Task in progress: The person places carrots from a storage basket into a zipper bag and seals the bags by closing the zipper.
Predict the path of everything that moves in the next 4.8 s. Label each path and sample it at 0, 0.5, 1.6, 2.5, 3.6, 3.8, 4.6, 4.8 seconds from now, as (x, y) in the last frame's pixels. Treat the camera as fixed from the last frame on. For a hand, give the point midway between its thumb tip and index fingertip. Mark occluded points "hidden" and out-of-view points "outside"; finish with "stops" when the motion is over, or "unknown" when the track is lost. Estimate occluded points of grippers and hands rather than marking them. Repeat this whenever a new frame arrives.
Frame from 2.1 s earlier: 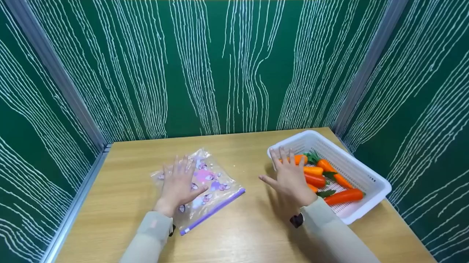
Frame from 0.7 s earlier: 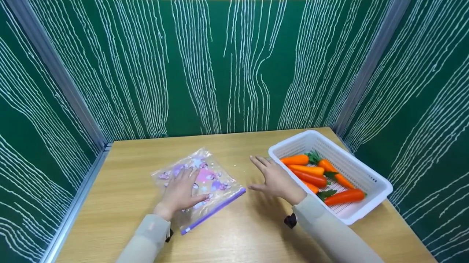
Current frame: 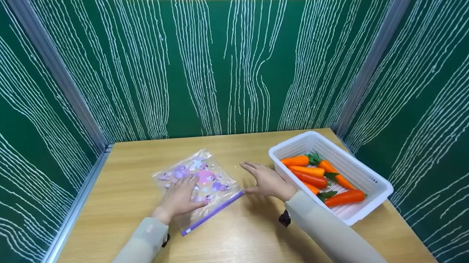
clear cartoon-print bag with purple zipper: (200, 187) (200, 187) (201, 187) (201, 185) (203, 183) (203, 183) (204, 180) (204, 178)
left hand: (213, 187) (214, 197) (214, 209) (212, 209) (219, 204) (218, 203) (218, 196) (218, 194)
right hand: (251, 176) (248, 183) (247, 195) (248, 195) (250, 193) (250, 191) (251, 176) (252, 173)

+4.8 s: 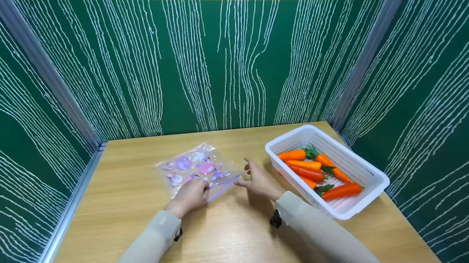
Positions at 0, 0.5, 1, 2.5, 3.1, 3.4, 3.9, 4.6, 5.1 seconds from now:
clear cartoon-print bag with purple zipper: (200, 175) (199, 172) (200, 171) (203, 172) (206, 174) (207, 173) (210, 173) stops
left hand: (215, 191) (218, 185) (221, 183) (225, 182) (226, 178) (225, 173) (222, 169) (221, 162) (219, 158)
right hand: (248, 168) (248, 169) (243, 172) (234, 176) (236, 183) (236, 182) (236, 186) (239, 188) (240, 189)

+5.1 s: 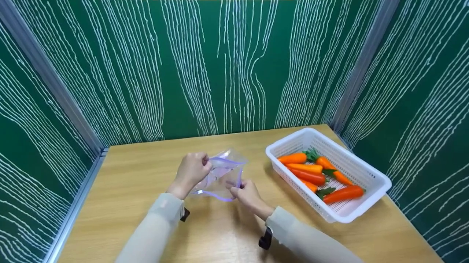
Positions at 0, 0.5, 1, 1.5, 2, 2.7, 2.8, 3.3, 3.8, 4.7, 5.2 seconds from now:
left hand: (219, 162) (217, 157) (212, 155) (221, 166) (222, 167) (225, 168) stops
right hand: (240, 192) (239, 190) (243, 191) (243, 187) (246, 188) (248, 189) (249, 188) (255, 177) (258, 171) (265, 159) (270, 154)

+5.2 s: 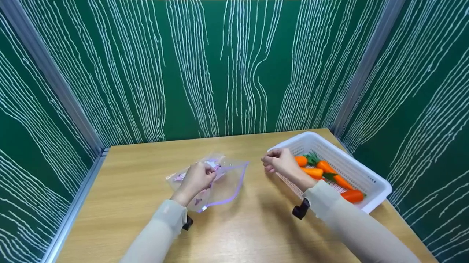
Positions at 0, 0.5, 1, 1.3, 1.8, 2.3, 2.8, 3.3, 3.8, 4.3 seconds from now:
right hand: (272, 157) (280, 155) (289, 155) (294, 155) (300, 155) (303, 162) (308, 168) (312, 173) (315, 177) (316, 181)

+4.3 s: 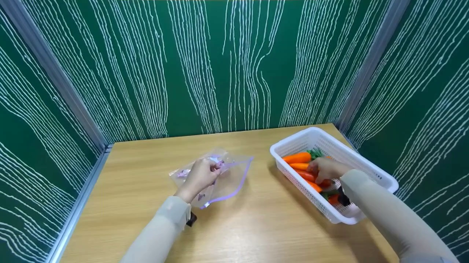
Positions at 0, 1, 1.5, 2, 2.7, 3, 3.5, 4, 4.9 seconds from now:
red-orange carrot with short green stem: (311, 178) (311, 167) (311, 160) (309, 155) (297, 154) (292, 156) (285, 161) (277, 168) (268, 175)
right hand: (320, 177) (325, 167) (324, 161) (322, 157) (310, 155) (306, 158) (298, 162) (290, 169) (281, 176)

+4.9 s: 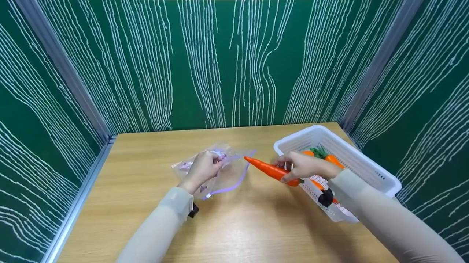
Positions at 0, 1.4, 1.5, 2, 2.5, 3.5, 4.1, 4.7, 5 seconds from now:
red-orange carrot with short green stem: (272, 171) (251, 175) (249, 175) (248, 177) (243, 179) (231, 184) (232, 182) (229, 177) (227, 179)
right hand: (285, 173) (263, 175) (262, 175) (260, 176) (258, 176) (255, 184) (252, 188) (253, 184) (252, 184)

